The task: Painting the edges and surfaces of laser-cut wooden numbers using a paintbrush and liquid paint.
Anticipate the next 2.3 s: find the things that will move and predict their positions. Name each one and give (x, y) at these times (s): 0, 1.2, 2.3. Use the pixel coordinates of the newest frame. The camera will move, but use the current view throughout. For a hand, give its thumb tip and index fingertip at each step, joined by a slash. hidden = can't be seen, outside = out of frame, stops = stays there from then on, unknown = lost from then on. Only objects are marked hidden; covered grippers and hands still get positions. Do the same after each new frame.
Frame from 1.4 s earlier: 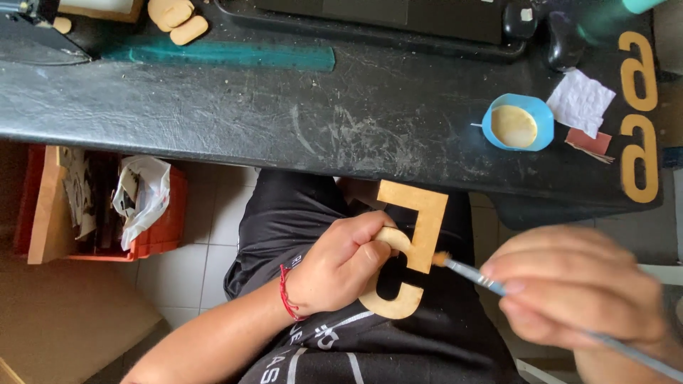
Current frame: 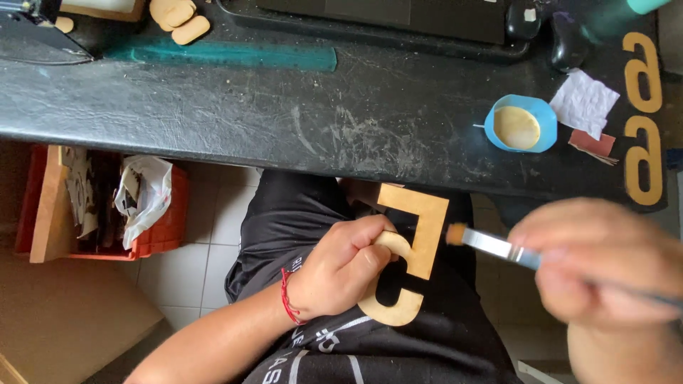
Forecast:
wooden number five: (412, 252) (402, 230) (445, 254)
thin dark-handled paintbrush: (571, 272) (555, 312) (582, 233)
left hand: (381, 248)/(398, 258) (380, 226)/(390, 237) (351, 220)/(400, 243)
right hand: (551, 274)/(560, 258) (548, 322)/(547, 299) (531, 255)/(516, 249)

